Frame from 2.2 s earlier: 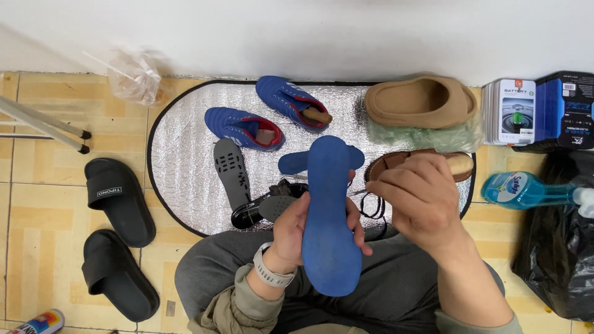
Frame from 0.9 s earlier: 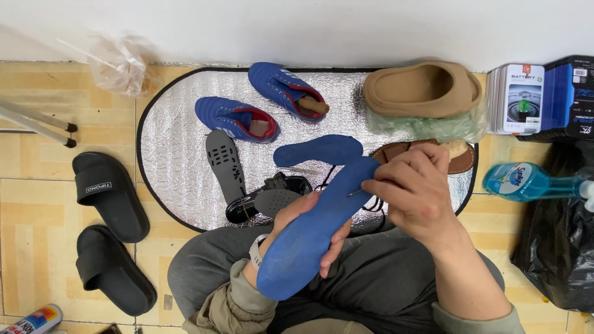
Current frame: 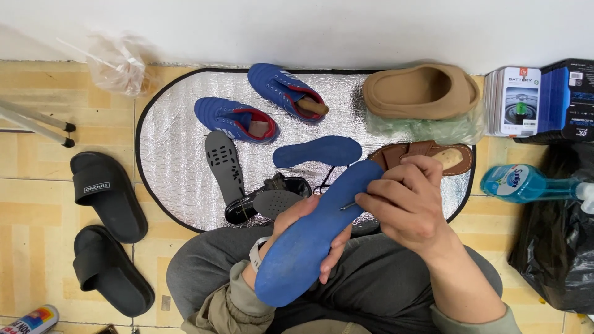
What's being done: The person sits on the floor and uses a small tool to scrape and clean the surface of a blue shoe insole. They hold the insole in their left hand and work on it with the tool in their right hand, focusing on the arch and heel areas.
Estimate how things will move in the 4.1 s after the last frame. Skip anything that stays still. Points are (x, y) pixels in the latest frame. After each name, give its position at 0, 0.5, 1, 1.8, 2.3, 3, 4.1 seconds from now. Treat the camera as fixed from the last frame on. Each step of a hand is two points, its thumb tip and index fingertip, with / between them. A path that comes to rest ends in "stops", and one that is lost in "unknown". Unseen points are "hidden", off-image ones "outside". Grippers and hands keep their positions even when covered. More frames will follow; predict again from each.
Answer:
blue shoe insole: (316, 232) (313, 232) (336, 213) stops
awl with wooden handle: (407, 178) (411, 175) (408, 195) (401, 203) (400, 206) (396, 209) (392, 214)
left hand: (312, 194)/(341, 229) (309, 195)/(344, 221) (322, 199)/(356, 187) (319, 206)/(352, 190) (315, 206)/(348, 193) (309, 209)/(342, 208) (309, 210)/(341, 220)
right hand: (366, 206)/(358, 197) (372, 203)/(362, 190) (378, 181)/(366, 187) (363, 198)/(346, 192) (359, 203)/(344, 195) stops

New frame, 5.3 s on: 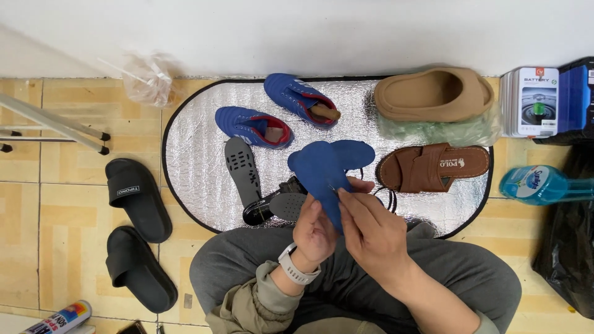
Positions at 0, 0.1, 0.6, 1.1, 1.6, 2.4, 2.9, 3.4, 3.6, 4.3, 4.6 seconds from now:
blue shoe insole: (329, 193) (329, 194) (328, 195) (329, 196) (328, 195) (330, 197) (348, 199) (332, 236) (330, 238) (322, 247) (321, 247)
awl with wooden handle: (357, 213) (355, 213) (358, 213) (354, 214) (358, 214) (362, 214) (407, 190) (411, 162) (407, 172) (404, 178) (402, 183)
left hand: (316, 205)/(337, 185) (317, 208)/(336, 183) (319, 210)/(335, 187) (319, 212)/(338, 192) (320, 212)/(339, 192) (319, 214)/(339, 202) (328, 201)/(357, 187) (328, 210)/(364, 202) (326, 206)/(362, 207) (329, 200)/(362, 233) (328, 201)/(361, 232)
right hand: (345, 206)/(342, 192) (345, 207)/(342, 193) (348, 209)/(345, 198) (343, 214)/(338, 202) (349, 208)/(344, 198) (354, 206)/(349, 198) (397, 183)/(390, 171) (375, 191)/(364, 189) (371, 203)/(360, 196) (368, 211)/(359, 200) (362, 218)/(354, 204)

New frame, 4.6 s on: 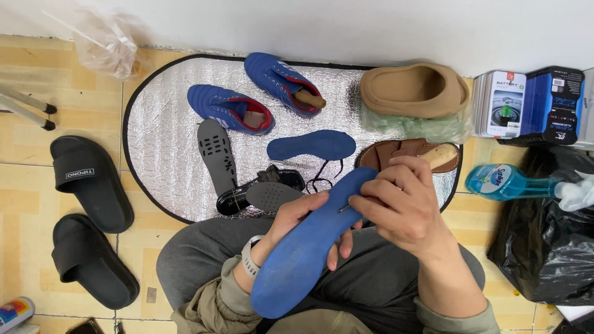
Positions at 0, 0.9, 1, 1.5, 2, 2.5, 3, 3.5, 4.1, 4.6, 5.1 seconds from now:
blue shoe insole: (313, 241) (312, 236) (312, 238) (318, 233) (317, 232) (320, 230) (327, 210) (323, 204) (323, 207) (326, 203) (323, 209)
awl with wooden handle: (403, 178) (403, 170) (409, 171) (410, 169) (404, 170) (407, 171) (427, 163) (406, 181) (411, 179) (413, 172) (384, 193)
left hand: (321, 193)/(355, 226) (319, 189)/(354, 222) (320, 191)/(352, 224) (324, 188)/(357, 218) (322, 188)/(355, 217) (322, 187)/(355, 214) (316, 183)/(343, 166) (302, 194)/(340, 178) (306, 197)/(336, 178) (308, 192)/(336, 174) (298, 193)/(331, 177)
right hand: (359, 213)/(351, 198) (359, 196)/(354, 192) (364, 196)/(359, 189) (364, 190)/(359, 186) (358, 197)/(351, 189) (359, 197)/(353, 185) (415, 152)/(388, 162) (369, 199)/(358, 187) (376, 174)/(367, 166) (377, 169)/(371, 164) (367, 187)/(365, 174)

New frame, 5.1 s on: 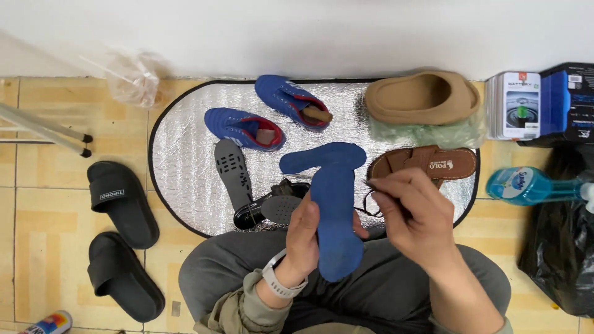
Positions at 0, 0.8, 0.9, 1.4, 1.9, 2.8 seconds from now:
blue shoe insole: (335, 219) (326, 202) (328, 201) (331, 203) (334, 204) (337, 203)
awl with wooden handle: (394, 201) (353, 215) (353, 213) (357, 216) (360, 213) (363, 214)
left hand: (309, 203)/(342, 187) (327, 203)/(321, 191) (326, 205)/(322, 190) (328, 207)/(322, 187) (329, 211)/(327, 189) (332, 209)/(333, 188)
right hand: (378, 196)/(375, 183) (348, 209)/(347, 201) (347, 210)/(345, 199) (349, 210)/(351, 202) (349, 208)/(347, 199) (354, 207)/(352, 199)

